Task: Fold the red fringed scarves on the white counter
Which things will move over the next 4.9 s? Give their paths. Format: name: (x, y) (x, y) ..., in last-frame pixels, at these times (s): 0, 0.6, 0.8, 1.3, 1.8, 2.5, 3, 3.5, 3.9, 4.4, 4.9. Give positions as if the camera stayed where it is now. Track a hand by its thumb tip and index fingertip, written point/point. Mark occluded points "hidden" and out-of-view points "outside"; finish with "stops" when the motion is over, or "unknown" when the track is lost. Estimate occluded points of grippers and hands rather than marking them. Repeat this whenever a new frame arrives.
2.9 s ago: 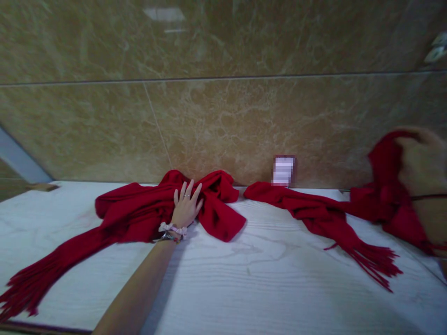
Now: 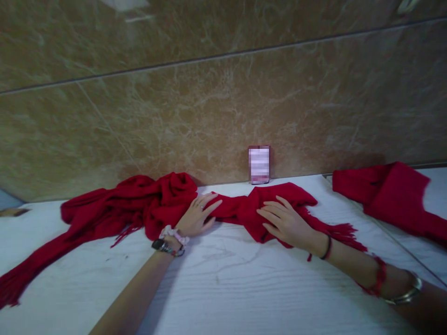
left hand: (212, 217)/(221, 202) (242, 233)/(249, 216) (249, 234)/(258, 224) (241, 220)/(244, 218) (241, 223)/(246, 219) (241, 224)/(247, 217) (266, 245)/(262, 224) (248, 225)/(252, 226) (249, 230)/(253, 233) (247, 233)/(252, 236) (244, 229)/(250, 232)
right hand: (265, 224)/(255, 214) (268, 226)/(264, 230) (267, 227)/(264, 231) (268, 219)/(261, 212) (271, 221)/(267, 221) (270, 220)/(266, 223) (265, 224)/(264, 227) (268, 221)/(265, 223) (268, 229)/(261, 220) (271, 220)/(271, 225) (269, 240)/(268, 237)

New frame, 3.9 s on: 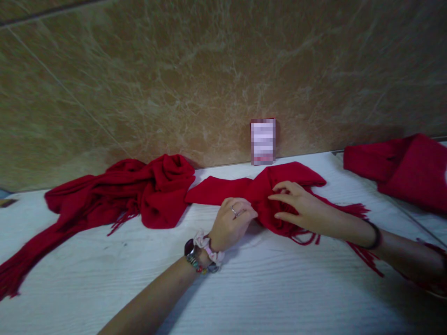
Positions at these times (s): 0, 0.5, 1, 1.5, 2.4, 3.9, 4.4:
left hand: (254, 214)/(258, 217) (252, 218)/(258, 220) (249, 214)/(255, 216) (249, 211)/(258, 206) (261, 220)/(263, 205) (244, 199)/(245, 200) (254, 209)/(254, 204)
right hand: (275, 212)/(267, 203) (280, 203)/(279, 208) (276, 223)/(274, 221) (288, 188)/(277, 185) (276, 215)/(272, 219) (273, 208)/(272, 197) (285, 204)/(276, 205)

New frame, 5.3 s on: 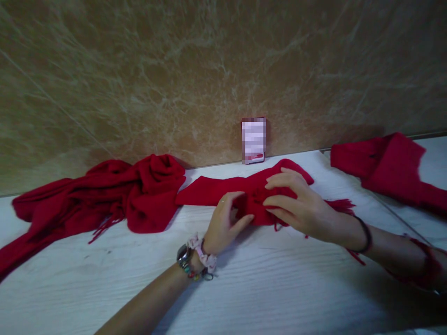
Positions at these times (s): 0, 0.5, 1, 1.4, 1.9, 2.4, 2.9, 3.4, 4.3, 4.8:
red fringed scarf: (258, 193) (259, 194) (258, 193) (260, 193) (257, 195) (257, 197) (257, 197) (259, 202) stops
left hand: (251, 214)/(246, 196) (237, 202)/(240, 201) (228, 197)/(233, 193) (234, 200)/(231, 187) (234, 200)/(231, 201) (235, 202)/(235, 194) (232, 202)/(236, 193) (249, 238)/(255, 225) (236, 218)/(236, 221) (248, 228)/(248, 214)
right hand: (271, 206)/(264, 207) (270, 210)/(264, 200) (278, 181)/(271, 178) (287, 182)/(277, 177) (272, 198)/(259, 183) (272, 200)/(259, 194) (272, 205)/(256, 186) (285, 234)/(259, 215) (277, 213)/(268, 216) (271, 223)/(261, 223)

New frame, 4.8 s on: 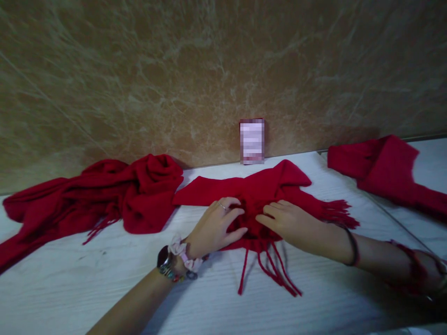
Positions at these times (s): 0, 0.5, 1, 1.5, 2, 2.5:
left hand: (245, 229)/(245, 214) (225, 205)/(230, 202) (228, 210)/(235, 208) (219, 201)/(224, 199) (218, 201)/(224, 199) (234, 215)/(237, 196)
right hand: (268, 224)/(258, 223) (273, 207)/(268, 211) (267, 212)/(264, 215) (269, 213)/(260, 210) (278, 192)/(275, 197) (270, 207)/(265, 209)

